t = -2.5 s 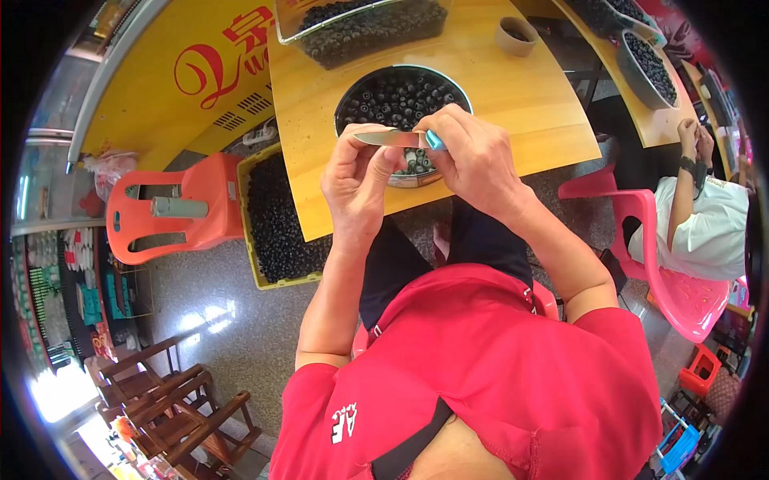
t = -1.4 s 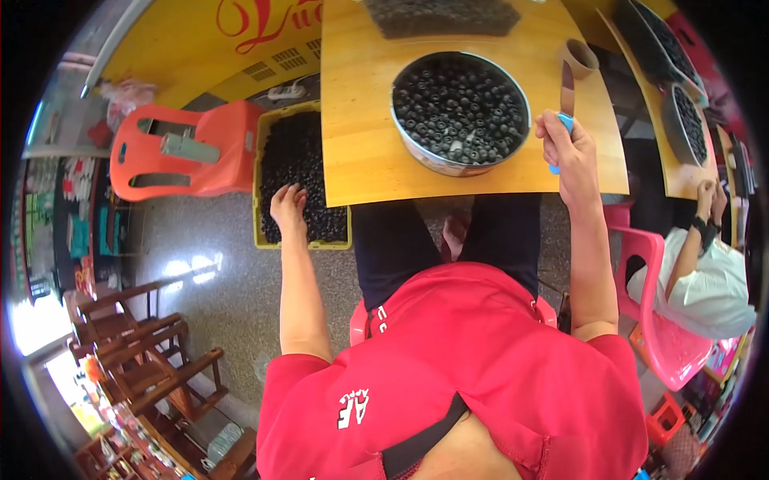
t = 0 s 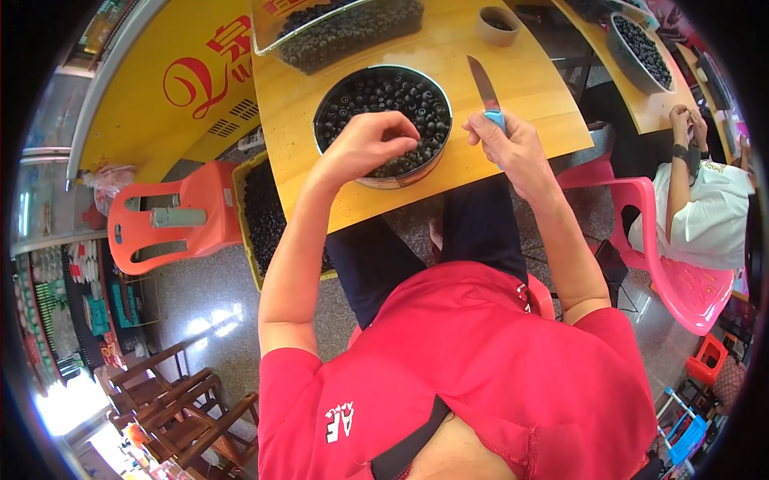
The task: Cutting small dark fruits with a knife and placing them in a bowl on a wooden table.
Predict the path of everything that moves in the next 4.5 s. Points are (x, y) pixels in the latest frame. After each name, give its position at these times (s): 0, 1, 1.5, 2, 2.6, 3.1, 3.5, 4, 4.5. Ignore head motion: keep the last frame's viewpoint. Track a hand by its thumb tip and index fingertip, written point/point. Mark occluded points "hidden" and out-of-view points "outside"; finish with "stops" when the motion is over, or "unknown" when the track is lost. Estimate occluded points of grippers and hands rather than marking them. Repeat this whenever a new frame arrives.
knife with blue handle: (493, 110) (432, 112) (419, 133) (415, 134) (421, 114) (400, 138) (407, 138) (405, 136) (401, 135)
small dark fruit: hidden (396, 125) (397, 124) (395, 125) (384, 132) (373, 127) (379, 126) (385, 125) (386, 126)
left hand: (412, 142)/(413, 137) (395, 134)/(395, 123) (397, 136)/(396, 124) (391, 137)/(391, 123) (381, 143)/(379, 126) (369, 141)/(366, 125) (374, 141)/(374, 124) (380, 139)/(377, 121) (384, 139)/(380, 122)
right hand: (474, 119)/(466, 124) (423, 125)/(421, 117) (423, 137)/(420, 121) (422, 132)/(419, 117) (396, 133)/(396, 138) (404, 140)/(403, 129) (414, 136)/(413, 124) stops

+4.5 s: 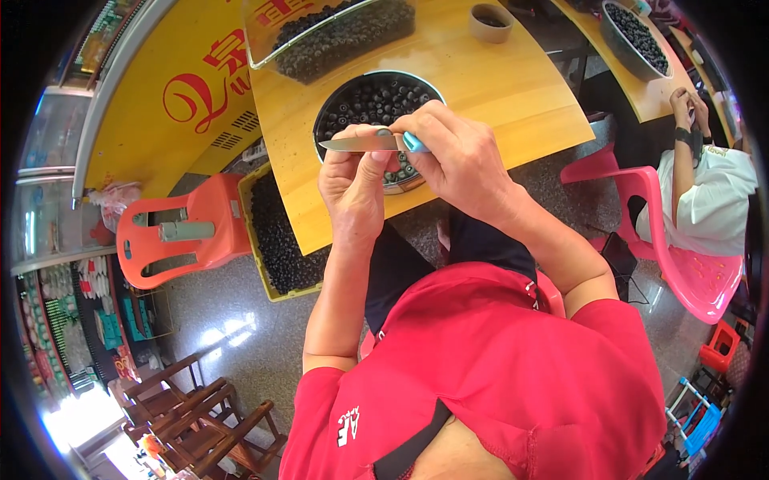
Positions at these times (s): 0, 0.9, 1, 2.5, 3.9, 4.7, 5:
knife with blue handle: (399, 142) (418, 123) (419, 121) (400, 140) (429, 109) (409, 141) (409, 141)
left hand: (382, 146)/(377, 130) (379, 154)/(374, 139) (380, 153)/(374, 139) (378, 145)/(372, 125) (396, 152)/(387, 138) stops
right hand: (415, 143)/(406, 129) (421, 129)/(417, 115) (420, 128)/(419, 115) (411, 143)/(405, 127) (403, 131)/(401, 137) (420, 145)/(416, 130) (421, 145)/(415, 129)

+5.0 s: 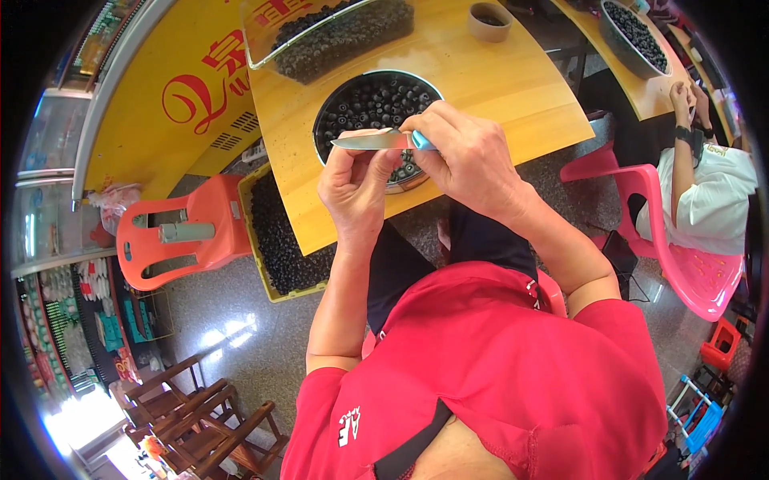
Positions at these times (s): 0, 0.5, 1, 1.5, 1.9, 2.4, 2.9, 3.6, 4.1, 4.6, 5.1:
knife with blue handle: (408, 140) (411, 136) (422, 118) (419, 119) (489, 96) (501, 107) (498, 107) (433, 100) (432, 101) (412, 135) (413, 132)
left hand: (393, 150)/(383, 134) (395, 148)/(385, 139) (390, 152)/(378, 139) (392, 159)/(382, 144) (270, 202)/(265, 203) (265, 181)/(265, 177) (406, 163)/(408, 151) (401, 139)/(400, 126) (396, 140)/(395, 128) stops
right hand: (421, 144)/(414, 128) (422, 137)/(419, 125) (411, 135)/(411, 139) (402, 134)/(403, 151) (473, 101)/(465, 108) (487, 111)/(480, 118) (484, 112)/(477, 119) (410, 121)/(408, 125) (410, 118)/(406, 125) (417, 142)/(419, 130) (424, 135)/(420, 124)

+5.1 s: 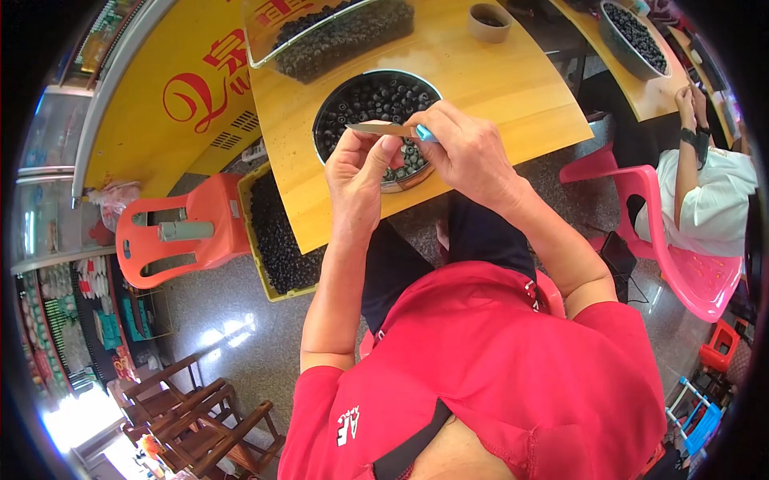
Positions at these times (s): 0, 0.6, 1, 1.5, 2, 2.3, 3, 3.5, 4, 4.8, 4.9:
knife with blue handle: (412, 131) (412, 116) (406, 118) (489, 95) (491, 106) (496, 113) (438, 110) (437, 110) (438, 106) (405, 137) (404, 136)
small dark fruit: (393, 127) (376, 143) (374, 149) hidden hidden hidden hidden hidden hidden hidden hidden
small dark fruit: hidden hidden hidden hidden hidden hidden (402, 132) (403, 130) (396, 134) (385, 131) (384, 130)
left hand: (391, 137)/(390, 127) (370, 152)/(369, 138) (371, 159)/(368, 144) (283, 234)/(282, 233) (343, 156)/(347, 146) (393, 150)/(394, 147) (411, 143)/(403, 125) (406, 143)/(397, 129) (398, 145)/(394, 130) (382, 142)/(382, 129) (381, 144)/(380, 131)
right hand: (423, 134)/(419, 123) (396, 137)/(402, 140) (388, 131)/(384, 144) (475, 101)/(469, 109) (477, 112)/(472, 121) (482, 118)/(476, 128) (413, 130)/(408, 130) (414, 122)/(412, 132) (412, 121)/(408, 126) (415, 142)/(409, 129) (414, 143)/(408, 130)

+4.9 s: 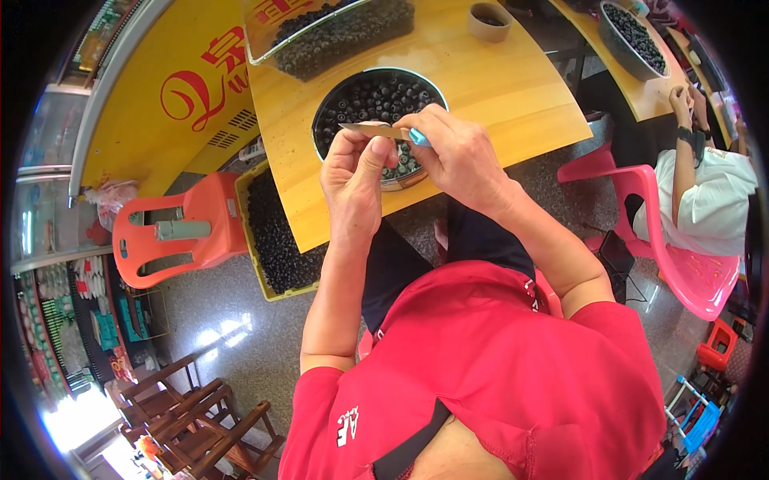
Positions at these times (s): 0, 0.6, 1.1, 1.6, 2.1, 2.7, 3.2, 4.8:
knife with blue handle: (405, 133) (424, 107) (418, 123) (411, 126) (415, 125) (481, 91) (499, 103) (433, 111)
small dark fruit: (384, 127) (385, 135) (386, 132) (401, 141) (391, 144) hidden hidden hidden
left hand: (382, 141)/(381, 127) (384, 146)/(379, 125) (384, 143)/(382, 130) (392, 149)/(392, 134) (391, 156)/(387, 143) (293, 241)/(290, 240) (270, 185)/(267, 174) (400, 143)/(395, 132)
right hand: (415, 140)/(409, 127) (397, 130)/(395, 134) (407, 133)/(411, 130) (422, 134)/(420, 125) (396, 134)/(403, 141) (461, 100)/(461, 110) (485, 104)/(480, 116) (409, 124)/(405, 127)

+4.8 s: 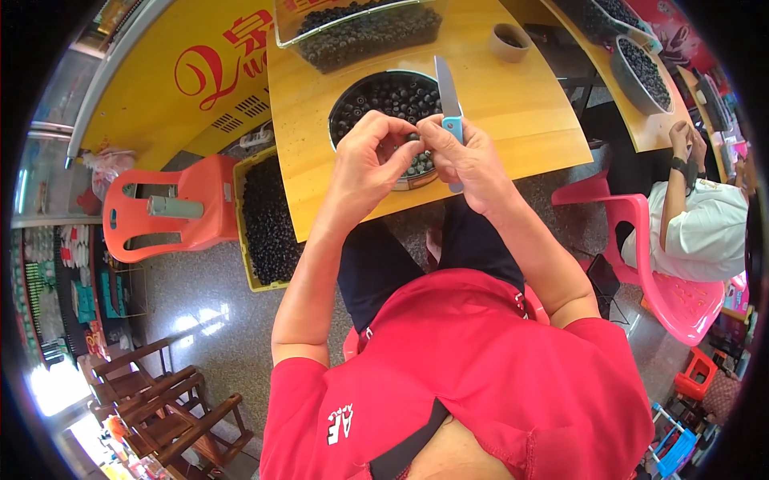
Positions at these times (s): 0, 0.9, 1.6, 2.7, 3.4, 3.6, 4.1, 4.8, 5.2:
knife with blue handle: (452, 118) (454, 115) (429, 146) (451, 125) (498, 111) (502, 114) (494, 117) (486, 115) (445, 109)
left hand: (415, 144)/(412, 133) (420, 150)/(414, 140) (411, 149)/(410, 138) (415, 158)/(412, 142) (277, 252)/(282, 250) (255, 215)/(254, 209) (393, 146)/(383, 142) (421, 134)/(417, 121) (410, 134)/(412, 111)
right hand: (428, 127)/(423, 129) (429, 126)/(421, 128) (434, 151)/(434, 137) (433, 136)/(428, 153) (486, 116)/(479, 120) (489, 118)/(483, 122) (480, 121)/(473, 128) (466, 121)/(459, 127) (418, 121)/(417, 128)

